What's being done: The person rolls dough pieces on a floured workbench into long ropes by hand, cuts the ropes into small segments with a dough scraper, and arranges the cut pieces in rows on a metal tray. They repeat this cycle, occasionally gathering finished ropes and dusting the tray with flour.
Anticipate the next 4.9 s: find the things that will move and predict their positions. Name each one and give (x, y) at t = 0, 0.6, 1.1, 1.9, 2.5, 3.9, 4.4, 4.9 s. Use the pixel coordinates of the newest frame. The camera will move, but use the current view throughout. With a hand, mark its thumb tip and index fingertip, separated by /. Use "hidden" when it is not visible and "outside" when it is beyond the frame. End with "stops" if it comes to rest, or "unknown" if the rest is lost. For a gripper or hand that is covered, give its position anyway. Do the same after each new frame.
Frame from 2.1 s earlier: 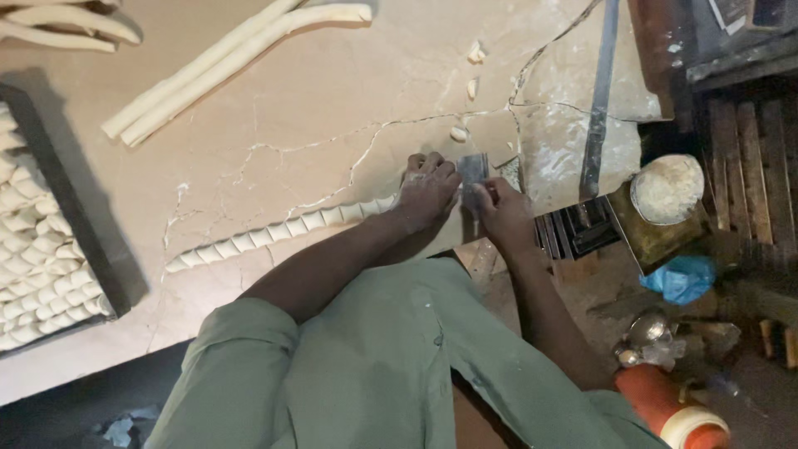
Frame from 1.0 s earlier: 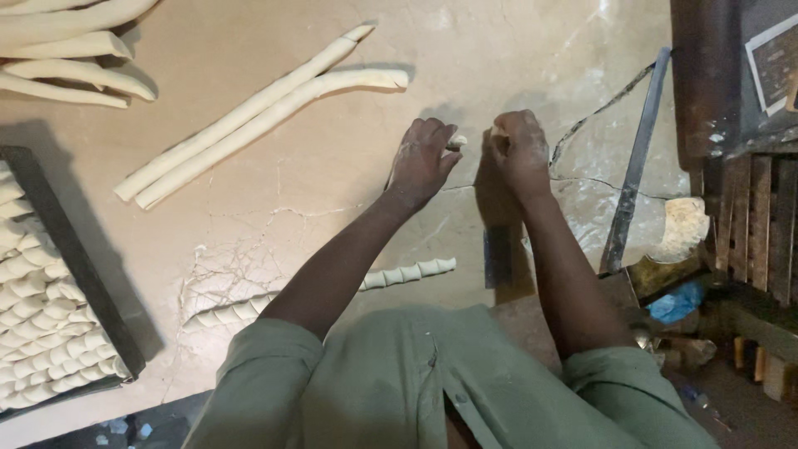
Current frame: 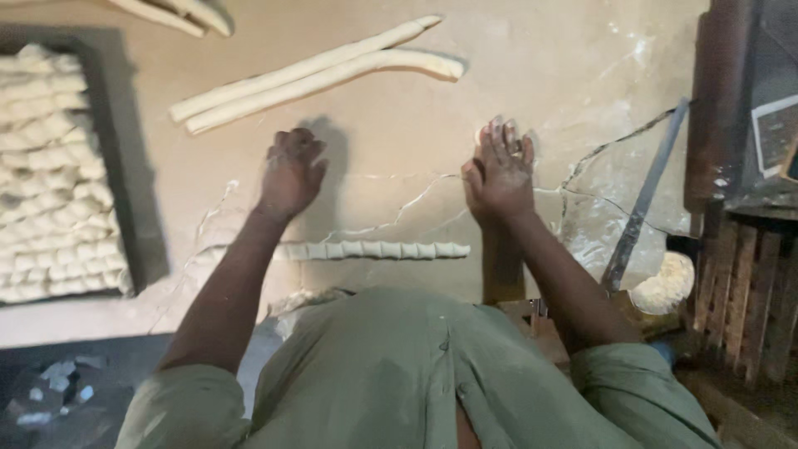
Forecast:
segmented dough rope: (330, 251) (305, 254) outside hidden hidden hidden hidden hidden
long dough rope: (324, 79) (324, 79) (324, 79) (324, 79) (324, 79) (344, 162) (364, 233) (363, 179)
small lump of dough: (484, 137) (328, 189) (328, 189) (328, 189) (328, 189) hidden hidden hidden
short segmented dough strip: hidden (420, 248) (420, 248) (420, 248) (267, 250) hidden hidden hidden
left hand: (324, 166)/(322, 146) (290, 250)/(282, 221) (38, 256)/outside (367, 271)/(372, 232) (275, 257)/(268, 232) (333, 179)/(341, 127) (420, 256)/(421, 217) (333, 149)/(315, 110)
right hand: (473, 164)/(491, 130) (315, 258)/(317, 227) (95, 256)/(63, 231) (404, 266)/(412, 249) (284, 251)/(270, 234) (439, 221)/(477, 199) (443, 245)/(452, 226) (390, 140)/(409, 103)

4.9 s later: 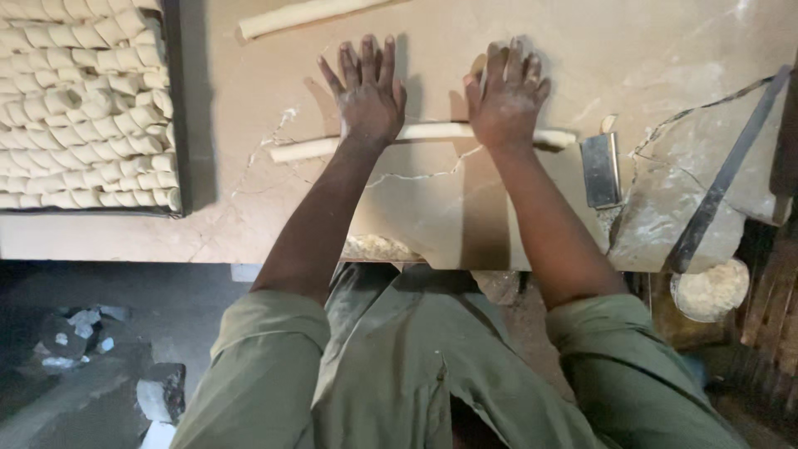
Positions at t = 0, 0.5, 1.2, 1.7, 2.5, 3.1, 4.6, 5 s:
metal dough scraper: (601, 170) (601, 170) (601, 170) (601, 170) (611, 140) (290, 197) (369, 188) (409, 190)
long dough rope: (424, 131) (418, 218) (419, 218) (436, 142) (410, 195) (403, 194) (424, 193) (418, 191)
left hand: (401, 89)/(388, 44) (362, 260)/(363, 218) (325, 246)/(329, 210) (301, 89)/(274, 42) (360, 206)/(358, 169) (264, 196)/(263, 177) (362, 204)/(365, 180) (390, 209)/(391, 175)
right hand: (466, 79)/(492, 40) (387, 255)/(402, 220) (443, 251)/(459, 220) (530, 105)/(568, 75) (588, 151)/(633, 137) (311, 224)/(317, 180) (391, 213)/(403, 172) (421, 210)/(435, 176)

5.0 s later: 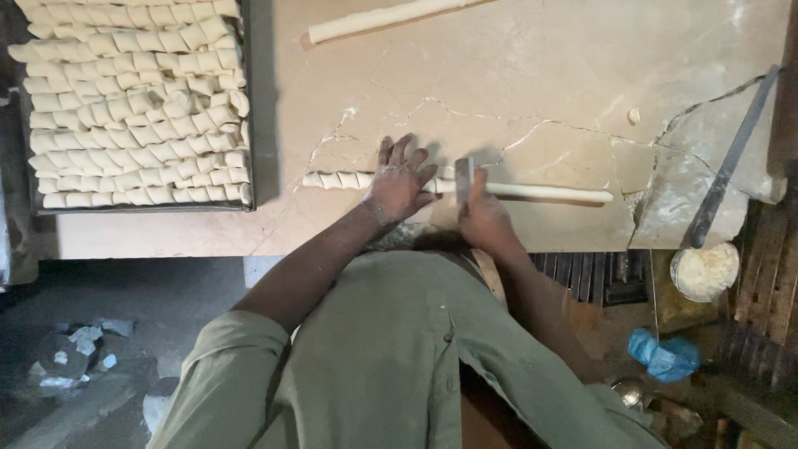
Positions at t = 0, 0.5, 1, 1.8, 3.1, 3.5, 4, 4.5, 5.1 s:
metal dough scraper: (464, 181) (495, 187) (525, 188) (576, 193) (629, 151) stops
long dough rope: (456, 186) (450, 187) (441, 185) (429, 186) (442, 186) (462, 187) (281, 180) (196, 196) hidden
left hand: (433, 202)/(433, 171) (469, 204)/(469, 172) (500, 205)/(504, 174) (544, 206)/(540, 189) (354, 114)/(342, 109) (378, 200)/(372, 165) (243, 199)/(236, 174) (174, 203)/(148, 165) (483, 214)/(495, 174)
right hand: (466, 202)/(479, 169) (499, 206)/(513, 179) (528, 209)/(545, 180) (569, 212)/(589, 186) (609, 171)/(640, 169) (410, 212)/(413, 177) (295, 180)/(288, 161) (276, 223)/(271, 179) (510, 210)/(515, 195)

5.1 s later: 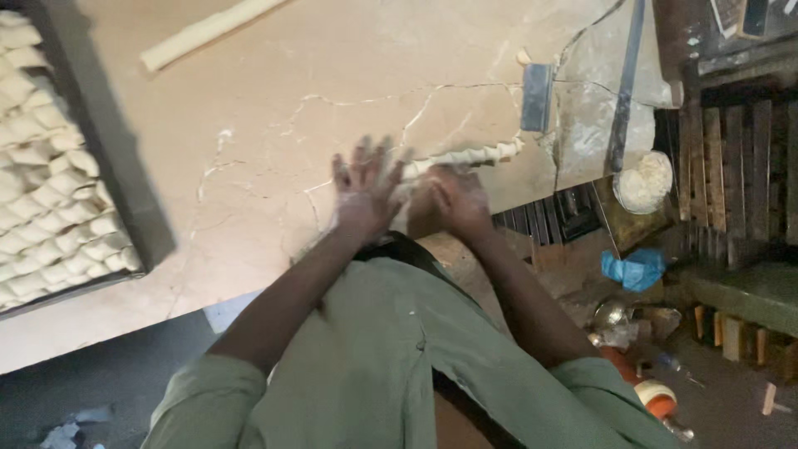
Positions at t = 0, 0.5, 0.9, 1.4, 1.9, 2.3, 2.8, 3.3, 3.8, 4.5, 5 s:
long dough rope with tapered tip: (231, 19) (231, 19) (231, 19) (231, 19) (331, 104) (361, 146) (370, 149) (371, 196) (351, 131) (364, 133) (382, 197)
short segmented dough strip: (461, 158) (364, 166) (82, 74) outside hidden hidden hidden hidden hidden hidden hidden
left hand: (406, 199)/(405, 154) (365, 184)/(358, 149) (93, 100)/(69, 63) outside (335, 103)/(325, 61) (408, 131)/(395, 90) (349, 149)/(340, 111) (359, 248)/(357, 205) (266, 113)/(255, 68) (236, 121)/(207, 94) (300, 255)/(262, 230)
right hand: (432, 187)/(434, 169) (394, 178)/(389, 158) (133, 86)/(114, 61) outside (455, 151)/(480, 123) (483, 122)/(494, 92) (402, 108)/(407, 69) (414, 202)/(435, 171) (326, 97)/(333, 53) (353, 97)/(372, 55) (402, 236)/(398, 200)

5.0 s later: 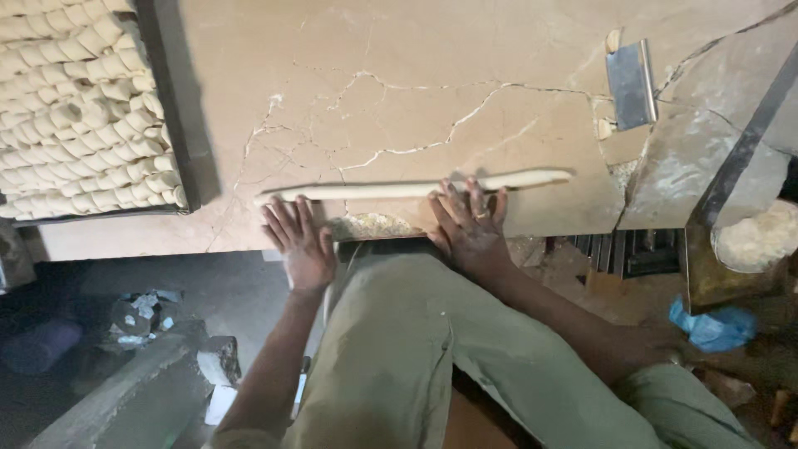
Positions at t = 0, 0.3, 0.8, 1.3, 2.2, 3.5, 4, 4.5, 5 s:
metal dough scraper: (631, 86) (631, 86) (631, 86) (651, 46) (275, 165) (361, 169) (403, 168) (449, 168) (493, 168)
long dough rope with tapered tip: (414, 190) (417, 140) (407, 167) (403, 172) (378, 172) (402, 171) stops
left hand: (328, 224)/(300, 192) (381, 130)/(338, 97) (343, 193)/(323, 156) (412, 205)/(415, 167) (274, 182)/(271, 159) (359, 184)/(360, 157) (397, 184)/(399, 154) (435, 185)/(435, 157) (473, 186)/(476, 158)
right hand: (428, 233)/(433, 195) (457, 124)/(466, 82) (502, 198)/(525, 156) (615, 56)/(672, 40) (305, 203)/(306, 157) (380, 184)/(387, 154) (419, 192)/(431, 150) (459, 196)/(471, 158) (493, 188)/(510, 160)

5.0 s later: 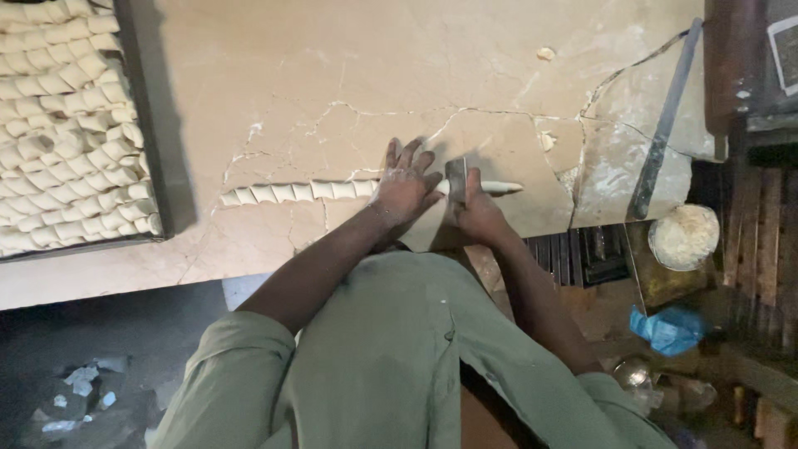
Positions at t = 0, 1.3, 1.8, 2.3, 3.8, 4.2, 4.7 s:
metal dough scraper: (456, 181) (551, 179) hidden hidden hidden (549, 192) (549, 192)
long dough rope with tapered tip: (372, 188) (380, 191) (355, 197) (355, 197) (355, 197) (355, 197) (358, 189)
small dough end piece: (545, 54) (545, 54) (545, 54) (524, 70) (498, 53) (442, 76) (370, 105)
small dough scrap: (546, 141) (546, 141) (548, 129) (522, 67) (498, 52) (441, 76) (370, 105)
left hand: (440, 202)/(440, 177) (531, 194)/(534, 180) (543, 140)/(545, 125) (514, 79)/(513, 69) (381, 118)/(385, 83) (236, 112)/(232, 94) (304, 210)/(291, 173)
right hand: (458, 201)/(470, 176) (548, 186)/(551, 178) (562, 130)/(564, 121) (529, 64)/(534, 63) (498, 77)/(500, 47) (484, 69)/(495, 33) (332, 217)/(327, 180)

